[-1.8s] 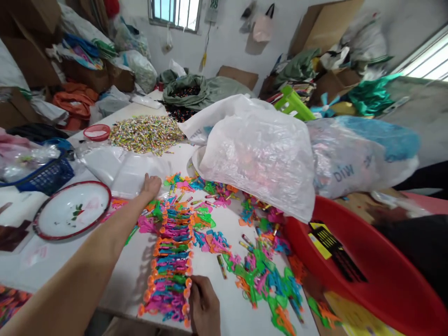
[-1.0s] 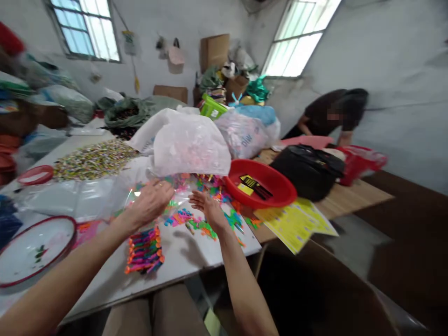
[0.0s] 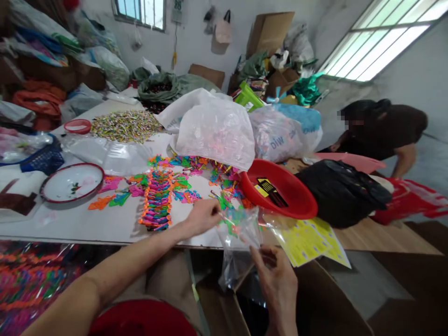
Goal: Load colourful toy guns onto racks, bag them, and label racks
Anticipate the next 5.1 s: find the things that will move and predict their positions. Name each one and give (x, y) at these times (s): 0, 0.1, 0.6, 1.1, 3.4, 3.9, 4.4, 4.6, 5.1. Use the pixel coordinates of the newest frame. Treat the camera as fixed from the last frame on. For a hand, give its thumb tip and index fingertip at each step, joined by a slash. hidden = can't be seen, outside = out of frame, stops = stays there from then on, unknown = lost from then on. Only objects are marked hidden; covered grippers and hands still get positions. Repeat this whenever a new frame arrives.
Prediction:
rack filled with colourful toy guns: (158, 199) (158, 199) (158, 199) (158, 199) (151, 250) (151, 238) (149, 241) (128, 217) (136, 194)
clear plastic bag: (239, 241) (239, 254) (214, 185) (171, 141) (155, 215) (155, 214) (154, 237) (150, 224) (150, 190)
left hand: (224, 217)/(220, 220) (229, 238)/(227, 237) (201, 164)/(204, 170) (155, 149)/(152, 151) (137, 243)/(136, 237) (128, 246)/(134, 244) (133, 261)/(131, 271) (119, 189)/(120, 191) (132, 145)/(135, 143)
right hand: (248, 244)/(255, 246) (237, 244)/(244, 237) (230, 204)/(231, 201) (188, 139)/(187, 146) (172, 237)/(170, 234) (174, 239)/(171, 242) (172, 266)/(176, 274) (184, 194)/(187, 200) (188, 155)/(191, 160)

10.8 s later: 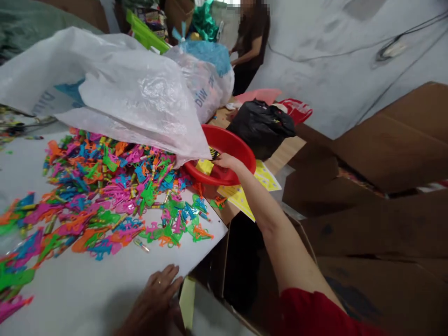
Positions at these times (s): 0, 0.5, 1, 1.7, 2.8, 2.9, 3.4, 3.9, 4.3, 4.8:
black plastic rack: (216, 157) hidden hidden (105, 315) (117, 305) (118, 303) (119, 292) (122, 295) stops
pink toy gun: hidden hidden hidden (82, 264) (83, 310) (101, 303) (69, 329) outside (82, 321) hidden
left hand: (176, 299)/(183, 279) (175, 299)/(183, 278) (104, 291)/(131, 264) outside/(66, 335) outside outside outside outside/(80, 328) outside/(84, 327) outside/(86, 320)

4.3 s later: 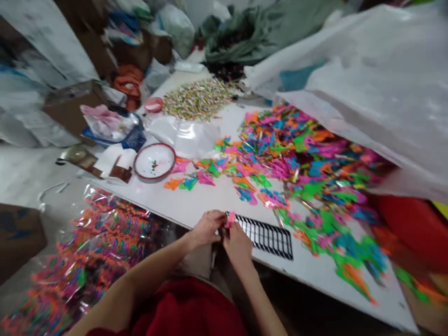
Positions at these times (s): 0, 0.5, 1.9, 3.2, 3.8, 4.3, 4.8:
black plastic rack: (260, 236) (260, 235) (254, 244) (255, 242) (258, 240) (252, 239) (249, 222)
green toy gun: hidden hidden hidden (239, 196) (227, 215) (228, 206) (224, 200)
left hand: (221, 237)/(228, 223) (222, 240)/(230, 222) (227, 213)/(230, 202) (227, 214)/(228, 203) (222, 214)/(224, 197) (221, 218)/(233, 206) (222, 209)/(228, 195)

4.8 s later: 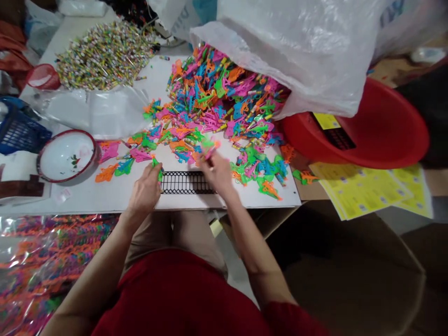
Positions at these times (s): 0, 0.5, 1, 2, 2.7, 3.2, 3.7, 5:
green toy gun: (158, 171) (160, 171) (158, 170) (155, 163) (156, 169) (155, 168) (151, 165) (150, 162)
pink toy gun: (209, 152) (170, 186) (165, 181) (159, 175) (160, 180) (159, 181) (156, 178) (156, 174)
blue toy gun: hidden hidden hidden (182, 98) (167, 178) (161, 175) (158, 172) (158, 170)
right hand: (200, 162)/(199, 159) (165, 192)/(165, 191) (188, 157)/(185, 156) (186, 105)/(183, 109) (170, 176)/(164, 173) (170, 171)/(168, 170) (190, 127)/(187, 127) (162, 189)/(161, 187)

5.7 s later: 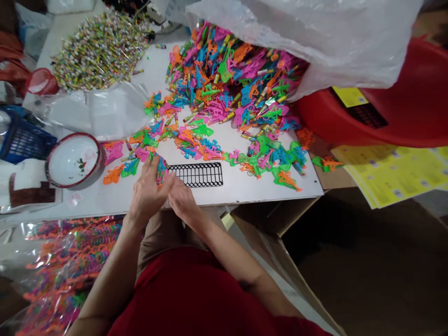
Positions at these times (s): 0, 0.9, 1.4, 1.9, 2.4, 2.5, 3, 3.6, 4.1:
black plastic rack: (193, 175) (189, 181) (189, 182) (191, 183) (188, 184) (191, 187) (193, 186) (193, 187) (190, 184)
green toy gun: (152, 159) (154, 163) (154, 162) (153, 164) (155, 163) (155, 163) (158, 162) (159, 167) (153, 168)
pink toy gun: (159, 171) (162, 177) (163, 179) (162, 177) hidden hidden hidden hidden hidden
pink toy gun with orange tip: hidden (172, 148) (176, 153) (183, 171) (166, 170) (171, 171) (169, 171) (168, 172) (163, 174)
left hand: (168, 172)/(160, 155) (158, 179)/(159, 160) (158, 181)/(159, 160) (158, 181)/(160, 160) (159, 182)/(158, 160) (159, 183)/(158, 159) (159, 183)/(160, 160) (161, 185)/(168, 166) (158, 187)/(161, 167)
right hand: (171, 189)/(167, 185) (178, 154)/(175, 155) (186, 157)/(186, 153) (176, 168)/(174, 166) (171, 171)/(169, 168) (172, 172)/(170, 169) (175, 172)/(173, 171) (180, 155)/(179, 155) (177, 150)/(173, 152)

